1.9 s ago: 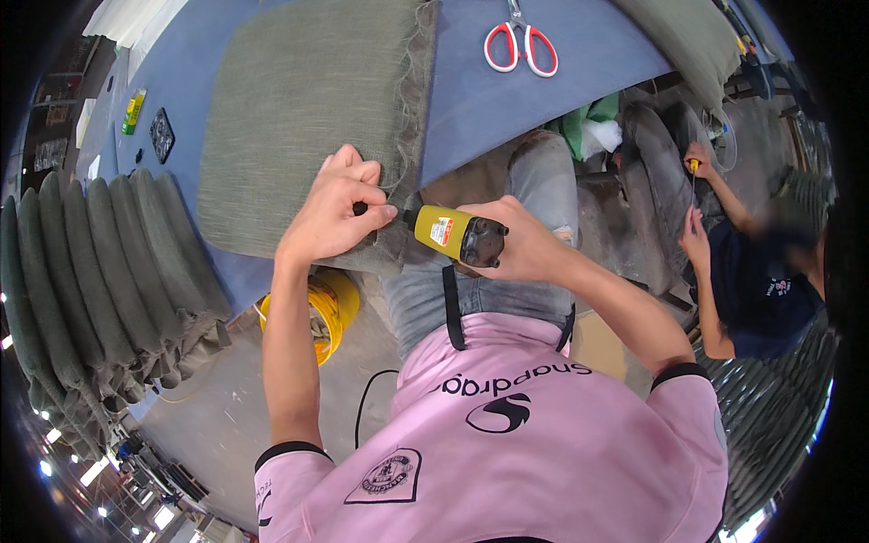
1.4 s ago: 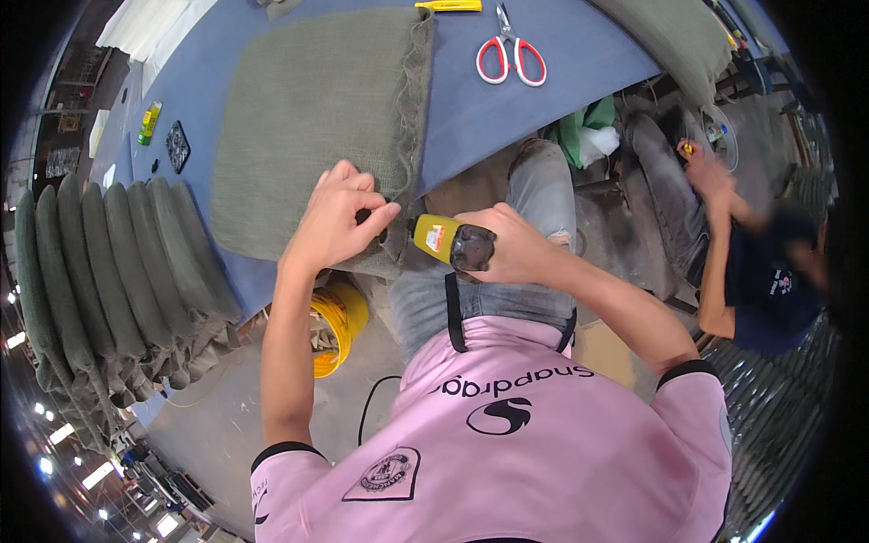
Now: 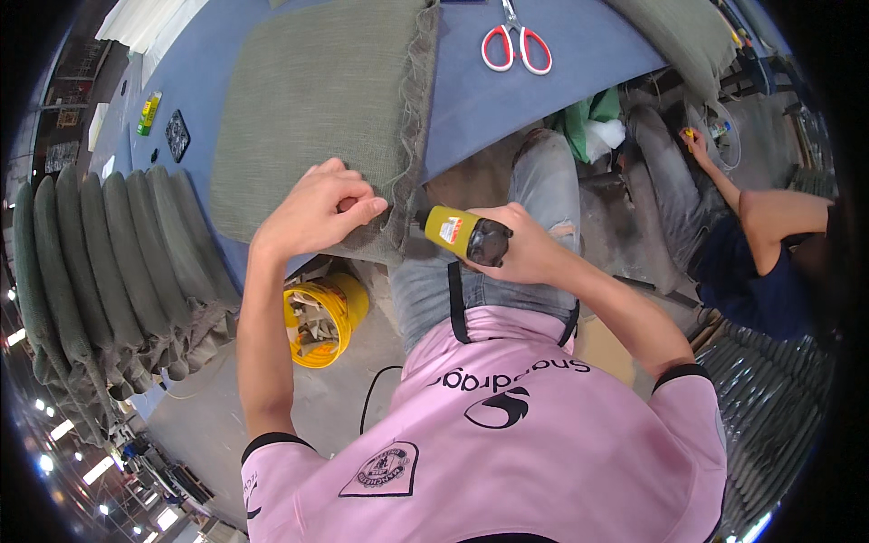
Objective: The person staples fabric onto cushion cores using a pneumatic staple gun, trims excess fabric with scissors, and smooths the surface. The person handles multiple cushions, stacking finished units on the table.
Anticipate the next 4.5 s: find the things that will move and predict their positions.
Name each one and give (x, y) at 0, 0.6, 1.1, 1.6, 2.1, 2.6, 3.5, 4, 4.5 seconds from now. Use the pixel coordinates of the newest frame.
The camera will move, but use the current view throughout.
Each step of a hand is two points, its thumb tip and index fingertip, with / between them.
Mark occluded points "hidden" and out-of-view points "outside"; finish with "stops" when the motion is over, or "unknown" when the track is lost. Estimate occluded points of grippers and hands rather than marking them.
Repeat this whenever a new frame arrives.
yellow pneumatic staple gun: (466, 235) (462, 245) (458, 250) (472, 251) (459, 251) (463, 243) (567, 39) stops
gray-green fabric cushion: (323, 115) (321, 121) (321, 127) (322, 116) (320, 121) (322, 123) (317, 115) (297, 139) (391, 202)
left hand: (385, 214)/(357, 218) (382, 226)/(357, 224) (388, 224)/(358, 223) (392, 229)/(357, 229) (385, 232)/(359, 228) (388, 217)/(377, 202) (368, 247)/(362, 204) (99, 390)/(97, 340) (245, 230)/(240, 222)
right hand: (465, 262)/(456, 227) (464, 269)/(452, 241) (465, 271)/(451, 239) (474, 273)/(470, 251) (461, 278)/(451, 249) (466, 267)/(459, 237) (560, 110)/(562, 77) (579, 161)/(596, 87) (517, 171)/(539, 133)

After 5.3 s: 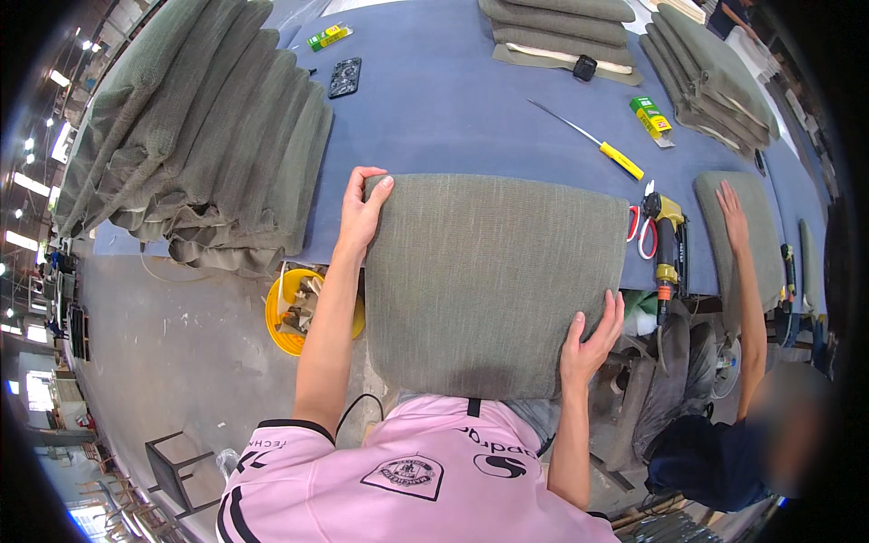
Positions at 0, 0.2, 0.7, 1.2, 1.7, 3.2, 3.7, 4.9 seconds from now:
left hand: (391, 180)/(385, 177) (390, 175)/(384, 179) (407, 182)/(383, 180) (402, 170)/(385, 182) (403, 168)/(387, 182) (607, 212)/(615, 198) (608, 212)/(615, 196) (601, 222)/(609, 194)

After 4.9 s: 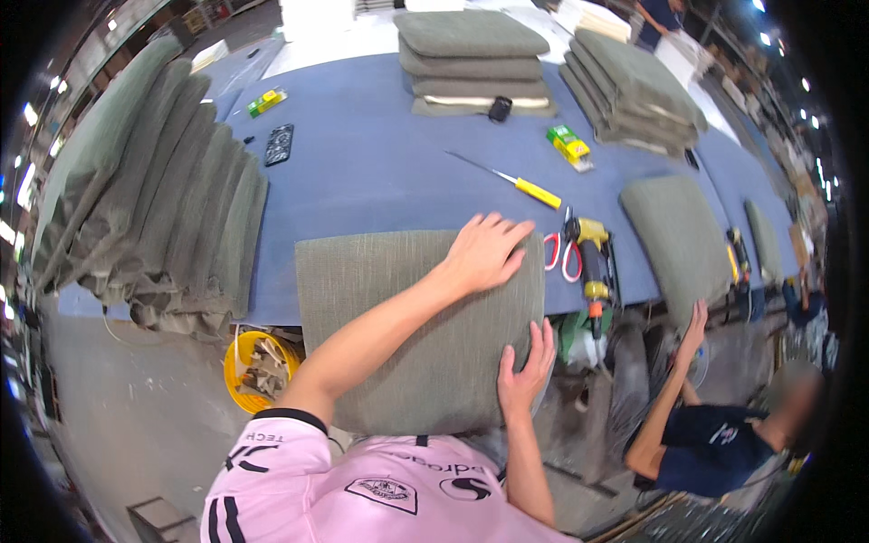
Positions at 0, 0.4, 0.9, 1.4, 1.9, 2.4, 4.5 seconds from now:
gray-green fabric cushion: (421, 330) (422, 330) (534, 24) (55, 129) (69, 152) stops
left hand: (514, 254)/(519, 226) (438, 244)/(406, 221) unknown
right hand: (506, 352)/(532, 324) (510, 348)/(533, 320) (676, 237)/(703, 217) (199, 16)/outside (408, 179)/(404, 167) (467, 251)/(467, 238) (474, 248)/(471, 243)

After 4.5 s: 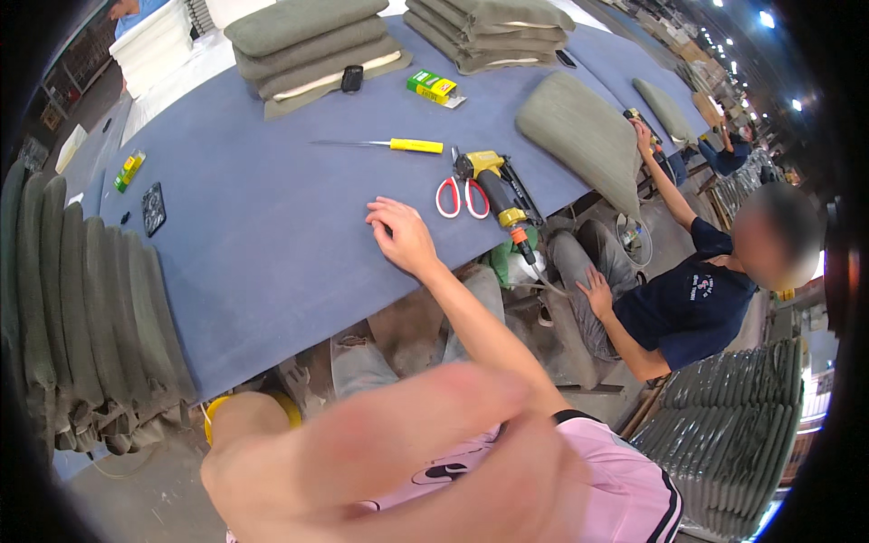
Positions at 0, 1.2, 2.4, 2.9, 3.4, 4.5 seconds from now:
left hand: (551, 461)/(547, 455) (269, 203)/(264, 183) (266, 200)/(261, 180) unknown

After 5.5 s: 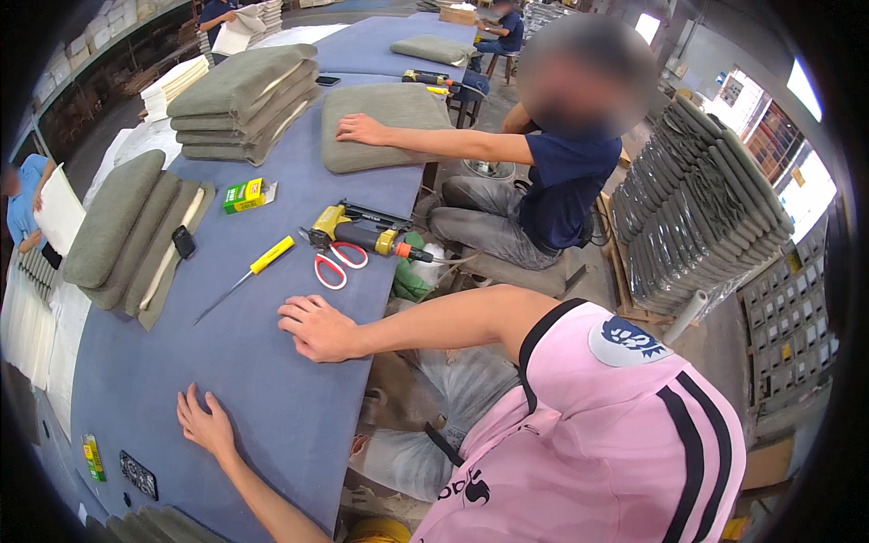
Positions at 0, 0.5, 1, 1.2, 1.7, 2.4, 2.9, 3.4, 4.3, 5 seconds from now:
gray-green fabric cushion: (113, 217) (113, 217) (107, 233) (116, 220) (113, 224) (211, 519) (178, 415) (195, 222) (326, 490) (273, 448)
left hand: (206, 400)/(189, 390) (218, 396)/(203, 387) (229, 419)/(217, 396) (224, 415)/(212, 391) (267, 499)/(231, 494) (451, 513)/(421, 526) (411, 506)/(389, 509) (400, 498)/(380, 498) outside unknown
right hand: (296, 343)/(284, 329) (266, 325)/(247, 315) (118, 304)/(89, 267) (122, 283)/(98, 261) (77, 139)/(75, 92) unknown

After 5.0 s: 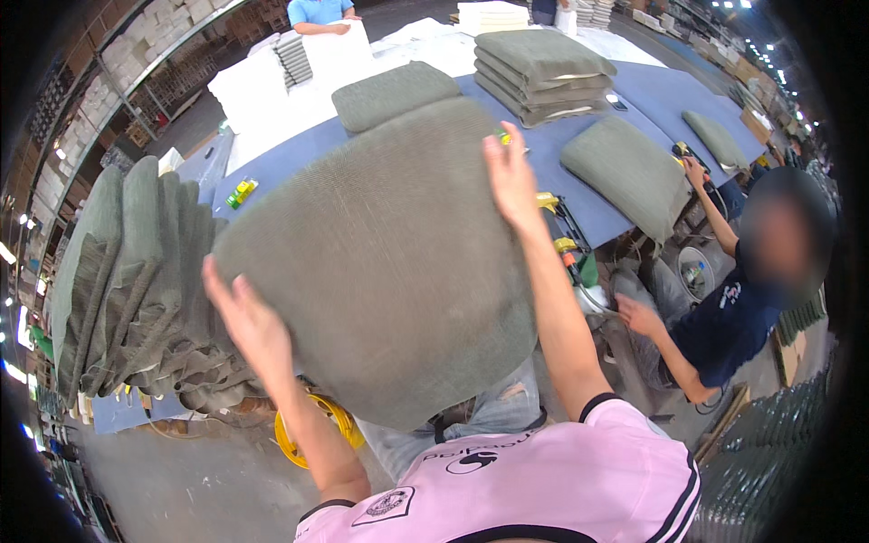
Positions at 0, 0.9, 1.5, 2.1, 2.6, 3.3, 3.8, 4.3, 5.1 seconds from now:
gray-green fabric cushion: (387, 265) (430, 299) (430, 296) (437, 293) stops
left hand: (248, 278)/(214, 261) (353, 268)/(334, 252) stops
right hand: (495, 147)/(517, 125) (445, 239)/(455, 216) (445, 240)/(454, 218) (421, 448)/(392, 449) (427, 460)/(409, 464) (432, 451)/(418, 458) (429, 446)/(416, 461) (431, 442)/(427, 456) (425, 438)/(433, 454)

